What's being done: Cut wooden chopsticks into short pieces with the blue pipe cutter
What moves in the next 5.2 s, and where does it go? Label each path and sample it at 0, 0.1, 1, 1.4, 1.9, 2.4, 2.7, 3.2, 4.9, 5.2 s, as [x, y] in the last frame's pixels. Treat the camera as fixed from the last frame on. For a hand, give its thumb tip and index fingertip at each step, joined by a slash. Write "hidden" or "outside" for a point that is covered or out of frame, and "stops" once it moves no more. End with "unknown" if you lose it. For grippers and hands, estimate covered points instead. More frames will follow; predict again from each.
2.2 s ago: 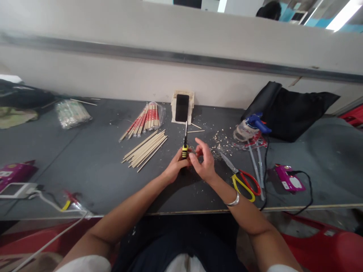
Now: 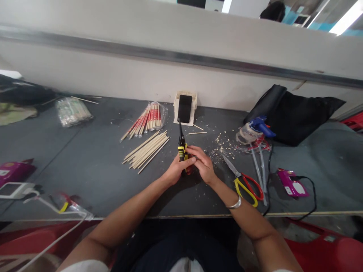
yellow and black snips: [182, 145] [183, 145] [197, 152] [197, 153] [196, 152] [195, 153] [189, 150] [185, 149] [193, 141] [192, 141]
left hand: [198, 159]/[192, 159] [198, 158]/[192, 154] [199, 166]/[195, 160] [198, 168]/[195, 163] [197, 166]/[195, 161] [197, 168]/[195, 163] [197, 171]/[199, 161] [189, 175]/[199, 168] [190, 162]/[187, 157] [192, 160]/[190, 157]
right hand: [191, 157]/[183, 149] [196, 153]/[192, 145] [197, 151]/[199, 152] [199, 153]/[199, 161] [198, 152]/[199, 156] [194, 151]/[198, 156] [201, 150]/[201, 152] [187, 162]/[187, 156] [199, 149]/[199, 150] [198, 150]/[197, 149]

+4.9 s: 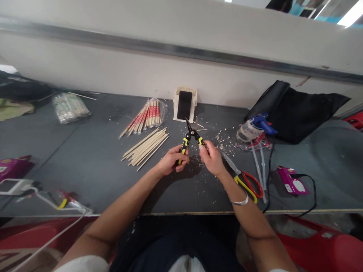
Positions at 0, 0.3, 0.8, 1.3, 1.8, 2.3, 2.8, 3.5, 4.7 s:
yellow and black snips: [192, 138] [192, 138] [191, 140] [212, 144] [220, 142] [220, 142] [218, 139] [202, 156] [202, 156]
long wooden chopstick: [198, 124] [198, 124] [198, 124] [198, 124] [198, 124] [198, 124] [198, 124] [198, 124] [196, 112]
short wooden chopstick piece: [200, 130] [200, 130] [200, 130] [200, 130] [202, 132] [197, 147] stops
left hand: [189, 160]/[186, 155] [191, 157]/[189, 154] [192, 151]/[194, 150] [187, 131]/[189, 131] [189, 133]/[190, 134] [160, 146]/[159, 146] [184, 131]/[186, 133] [170, 112]/[172, 109] [171, 110]/[174, 107]
right hand: [198, 146]/[198, 147] [197, 147]/[196, 146] [182, 163]/[186, 145] [203, 157]/[199, 132] [211, 151]/[209, 127] [211, 150]/[210, 129] [208, 146]/[208, 134] [203, 130]/[201, 127] [202, 113]/[199, 115]

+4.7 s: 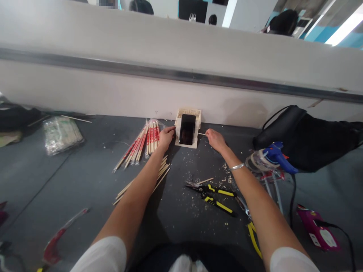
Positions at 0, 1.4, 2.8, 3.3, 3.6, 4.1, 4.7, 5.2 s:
long wooden chopstick: [200, 134] [200, 129] [200, 129] [200, 129] [200, 129] [207, 135] [208, 172] [185, 188]
left hand: [173, 132]/[176, 127] [173, 129]/[175, 126] [174, 130]/[175, 126] [174, 129]/[175, 126] [174, 130]/[175, 126] [173, 128]/[174, 123] [206, 173]/[211, 168] [199, 192]/[197, 189]
right hand: [207, 134]/[204, 136] [204, 130]/[200, 131] [201, 129]/[199, 131] [201, 129]/[199, 131] [203, 131]/[200, 132] [220, 141]/[217, 144] [217, 177]/[215, 180] [203, 195]/[202, 197]

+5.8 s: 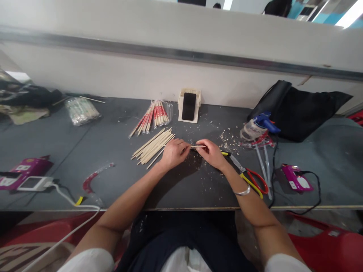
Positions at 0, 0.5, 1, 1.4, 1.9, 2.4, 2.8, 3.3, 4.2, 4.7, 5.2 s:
yellow and black snips: [210, 154] [205, 152] [198, 148] [195, 150] [195, 150] [196, 151] [197, 150] [205, 173] [207, 170] [208, 161] [209, 153]
long wooden chopstick: [188, 147] [178, 139] [174, 138] [175, 141] [177, 141] [177, 141] [175, 144] [182, 156] [186, 153] [185, 183] [176, 184]
left hand: [189, 146]/[189, 149] [179, 139]/[181, 143] [178, 136]/[180, 141] [181, 138]/[182, 143] [182, 139]/[183, 144] [183, 139]/[183, 145] [181, 140]/[183, 143] [187, 155]/[189, 158] [185, 155]/[188, 156] [184, 187]/[191, 186] [184, 182]/[188, 184]
right hand: [197, 148]/[196, 146] [206, 160]/[205, 152] [198, 157]/[196, 147] [195, 159]/[191, 144] [198, 159]/[192, 144] [196, 159]/[194, 150] [196, 158]/[196, 152] [205, 187]/[203, 180] [201, 182]/[203, 178] unknown

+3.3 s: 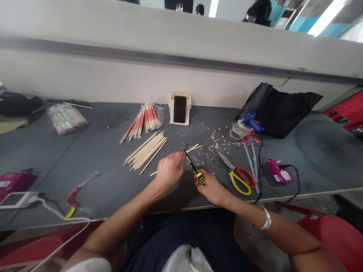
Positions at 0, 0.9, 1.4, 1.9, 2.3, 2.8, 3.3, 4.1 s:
yellow and black snips: [197, 174] [199, 171] [199, 163] [200, 155] [201, 149] [195, 144] [196, 145] [188, 150]
long wooden chopstick: [175, 159] [179, 156] [179, 185] [171, 187] [171, 149] [178, 147] [171, 143] [170, 136]
left hand: [179, 158]/[182, 161] [178, 158]/[181, 159] [178, 189]/[185, 187] [178, 184]/[182, 186] [179, 144]/[180, 148] [182, 141]/[182, 141] [179, 140]/[181, 139] [172, 135]/[174, 134]

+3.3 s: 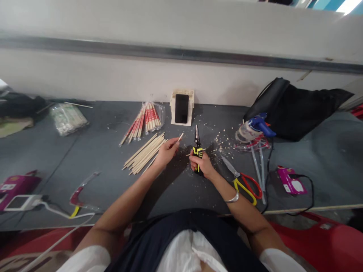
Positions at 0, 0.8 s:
yellow and black snips: [197, 150] [190, 154]
long wooden chopstick: [172, 146] [171, 139]
left hand: [180, 143]/[182, 141] [173, 138]/[175, 137]

